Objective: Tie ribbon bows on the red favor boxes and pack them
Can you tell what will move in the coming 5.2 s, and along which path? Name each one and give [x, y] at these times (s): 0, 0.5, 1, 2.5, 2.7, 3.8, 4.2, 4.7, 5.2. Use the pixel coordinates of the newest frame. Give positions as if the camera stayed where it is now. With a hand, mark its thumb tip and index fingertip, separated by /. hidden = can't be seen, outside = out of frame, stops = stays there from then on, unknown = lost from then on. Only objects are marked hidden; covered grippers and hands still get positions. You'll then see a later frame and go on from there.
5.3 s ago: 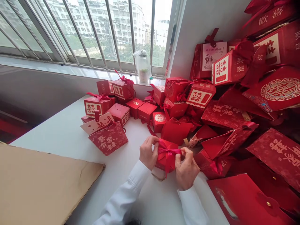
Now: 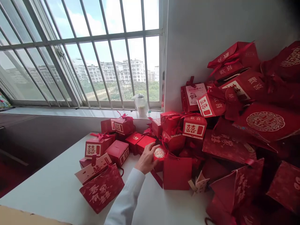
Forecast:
red favor box with round gold emblem and ribbon: [159, 157] [160, 158] [142, 172] outside outside [167, 224] outside outside outside
left hand: [158, 159]/[160, 146] [161, 168]/[160, 145] [136, 181]/[144, 151] [156, 211]/[152, 218] [154, 207]/[150, 216] [151, 197]/[149, 202] [165, 211]/[172, 222] [168, 219]/[166, 221] [164, 215]/[163, 219]

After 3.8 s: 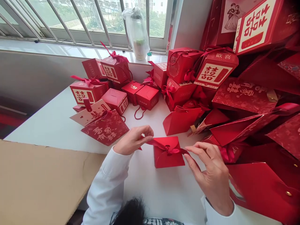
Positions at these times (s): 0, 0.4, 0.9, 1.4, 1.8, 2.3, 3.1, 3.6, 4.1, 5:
red favor box with round gold emblem and ribbon: [168, 153] [166, 153] [167, 154] [168, 156] [167, 154] [168, 155] [168, 154] [168, 154] [166, 155] [165, 162]
left hand: [153, 136]/[151, 139] [166, 145]/[171, 151] [168, 149]/[167, 150] [166, 147]/[166, 150] [163, 145]/[162, 148] [164, 146]/[167, 148] [164, 148]/[171, 146] [167, 140]/[166, 143] [167, 137]/[162, 137] [185, 143]/[194, 144]
right hand: [188, 153]/[186, 148] [172, 151]/[171, 153] [172, 152]/[171, 152] [172, 152]/[171, 149] [179, 147]/[177, 149] [175, 148]/[174, 149] [176, 149]/[179, 139] [176, 148]/[179, 138] [183, 148]/[184, 138] [238, 148]/[243, 123]

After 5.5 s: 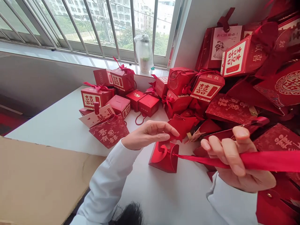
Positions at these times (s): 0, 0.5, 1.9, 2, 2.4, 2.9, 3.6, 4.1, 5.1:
red favor box with round gold emblem and ribbon: [165, 157] [165, 156] [165, 159] [164, 166] [165, 169] [169, 163] [169, 162] [171, 163] [170, 165]
left hand: [174, 137]/[181, 138] [148, 135]/[148, 129] [187, 144]/[193, 142] [196, 151]/[204, 152] [192, 147]/[196, 141] [172, 153]/[170, 154] [175, 149]/[170, 152] [178, 151]/[173, 153] [177, 157]/[171, 157]
right hand: [246, 160]/[236, 138] [199, 190]/[192, 181] [175, 151]/[174, 147] [174, 153]/[174, 151] [174, 154]/[173, 157] [175, 147]/[173, 152] [177, 150]/[179, 152] [188, 142]/[187, 130] [184, 156]/[182, 135]

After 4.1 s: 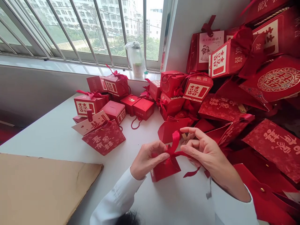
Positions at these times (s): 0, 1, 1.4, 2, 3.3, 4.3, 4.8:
red favor box with round gold emblem and ribbon: [165, 166] [164, 169] [169, 161] [164, 167] [162, 167] [161, 173] [160, 172]
left hand: [172, 154]/[167, 156] [171, 160]/[165, 161] unknown
right hand: [180, 144]/[179, 132] [175, 158]/[174, 138] [131, 206]/[127, 174] [170, 158]/[167, 155] [177, 156]/[171, 162] [148, 140]/[145, 136] [161, 165]/[155, 151]

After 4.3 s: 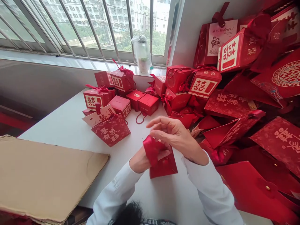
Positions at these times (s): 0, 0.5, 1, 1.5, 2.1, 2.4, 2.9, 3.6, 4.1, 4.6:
left hand: [170, 152]/[168, 156] [164, 146]/[162, 150] [163, 142]/[163, 146] [151, 129]/[152, 134] [162, 157]/[159, 144] [161, 154]/[168, 154] [165, 168]/[172, 145] [169, 161]/[162, 162] [161, 164]/[157, 170] [145, 172]/[140, 177]
right hand: [152, 131]/[149, 128] [164, 156]/[158, 143] [163, 155]/[161, 154] [165, 155]/[170, 160] [166, 151]/[169, 155] [167, 151]/[169, 155] [167, 149]/[172, 154] [169, 146]/[175, 151] [169, 149]/[174, 154] [172, 146]/[178, 152]

